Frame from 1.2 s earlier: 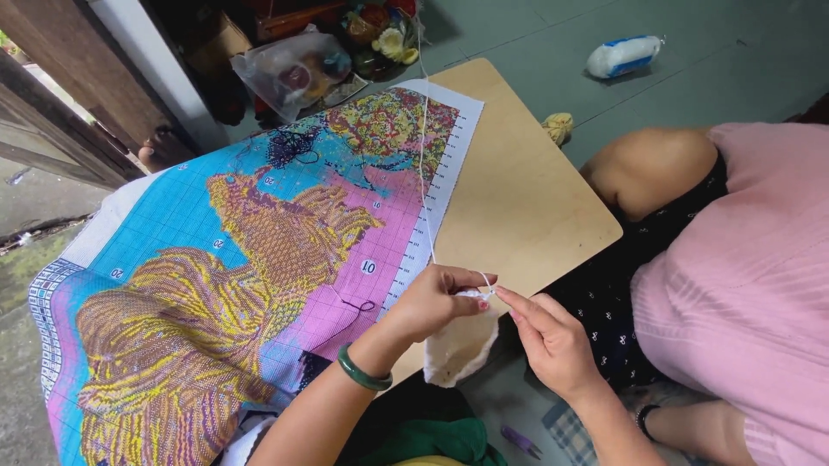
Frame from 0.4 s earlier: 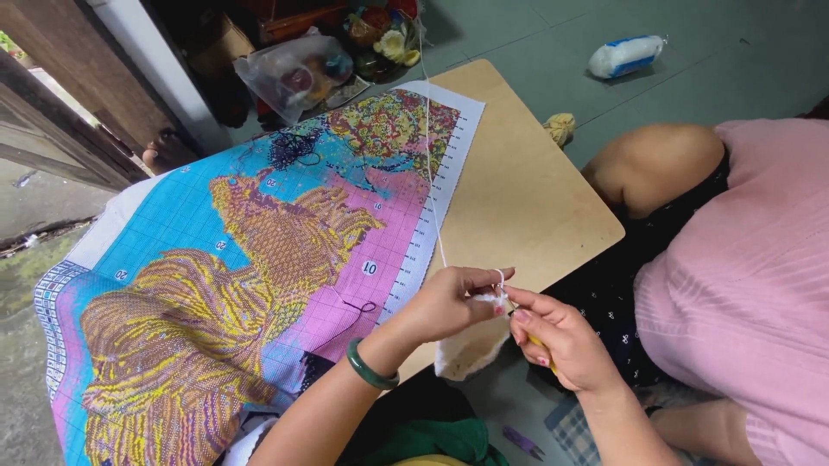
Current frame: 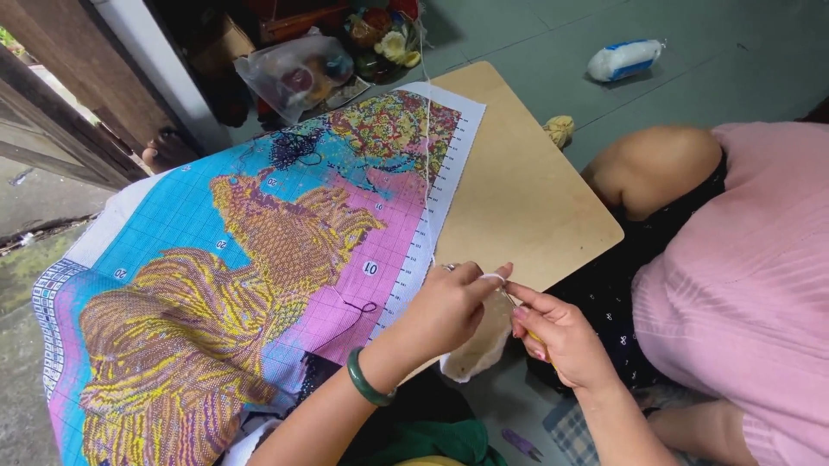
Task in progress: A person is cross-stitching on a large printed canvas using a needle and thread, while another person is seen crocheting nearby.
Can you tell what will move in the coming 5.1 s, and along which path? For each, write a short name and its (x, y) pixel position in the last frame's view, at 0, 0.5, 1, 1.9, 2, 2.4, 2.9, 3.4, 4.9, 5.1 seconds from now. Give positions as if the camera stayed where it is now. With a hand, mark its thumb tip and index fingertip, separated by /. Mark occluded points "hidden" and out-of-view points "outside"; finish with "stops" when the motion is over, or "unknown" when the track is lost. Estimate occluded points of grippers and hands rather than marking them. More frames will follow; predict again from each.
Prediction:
white crochet piece with yarn: (479, 340) (494, 329) (475, 339) (480, 335) (462, 343) (473, 343) (477, 348) (502, 325) (543, 214) (543, 208)
yellow crochet hook: (530, 331) (528, 297) (516, 302) (505, 293) (499, 294) (527, 307) (526, 311) (533, 329) (547, 181) (547, 201)
left hand: (473, 295)/(508, 268) (480, 285)/(492, 266) (481, 292)/(498, 290) (484, 285)/(485, 268) (474, 287)/(483, 277) (487, 292)/(498, 286) (502, 313)/(502, 306) (510, 290)/(514, 274) (363, 288)/(364, 251) outside/(259, 429)
right hand: (516, 312)/(502, 282) (531, 297)/(523, 279) (529, 314)/(511, 296) (504, 297)/(503, 291) (510, 310)/(497, 289) (534, 313)/(513, 297) (532, 318)/(505, 290) (526, 298)/(510, 278) (544, 183)/(554, 148) (494, 238)/(496, 205)

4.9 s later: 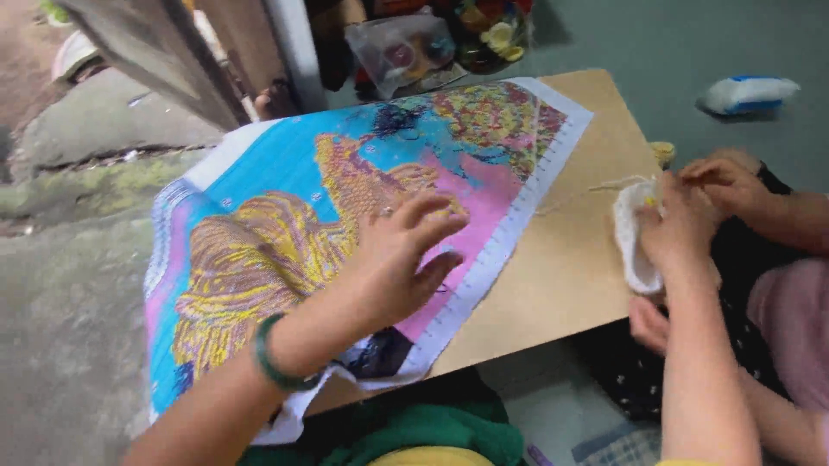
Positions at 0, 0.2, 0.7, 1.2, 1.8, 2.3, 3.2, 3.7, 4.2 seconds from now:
white crochet piece with yarn: (635, 237) (650, 227) (650, 227) hidden hidden hidden hidden hidden hidden
yellow crochet hook: (652, 203) (657, 222) (657, 222) hidden hidden hidden hidden hidden hidden
printed cross-stitch canvas: (339, 239) (339, 239) (339, 252) (338, 252) (329, 255) stops
needle with dark thread: (433, 277) (433, 277) (411, 283) (410, 289) (430, 295) (382, 340) (357, 330) (357, 329) (419, 370)
left hand: (459, 257)/(467, 223) (324, 396)/(347, 352) (343, 442)/(340, 395) (341, 347)/(343, 325) (357, 336)/(346, 318) (366, 337)/(356, 323) (365, 336)/(353, 318) (365, 337)/(352, 319) (353, 333)/(346, 312)
right hand: (645, 206)/(667, 172) (581, 246)/(595, 214) (410, 280)/(423, 279) (415, 284)/(420, 289) (442, 281)/(453, 244) (394, 348)/(389, 346) (379, 331)/(372, 322) (379, 330)/(372, 323) (473, 341)/(467, 344)

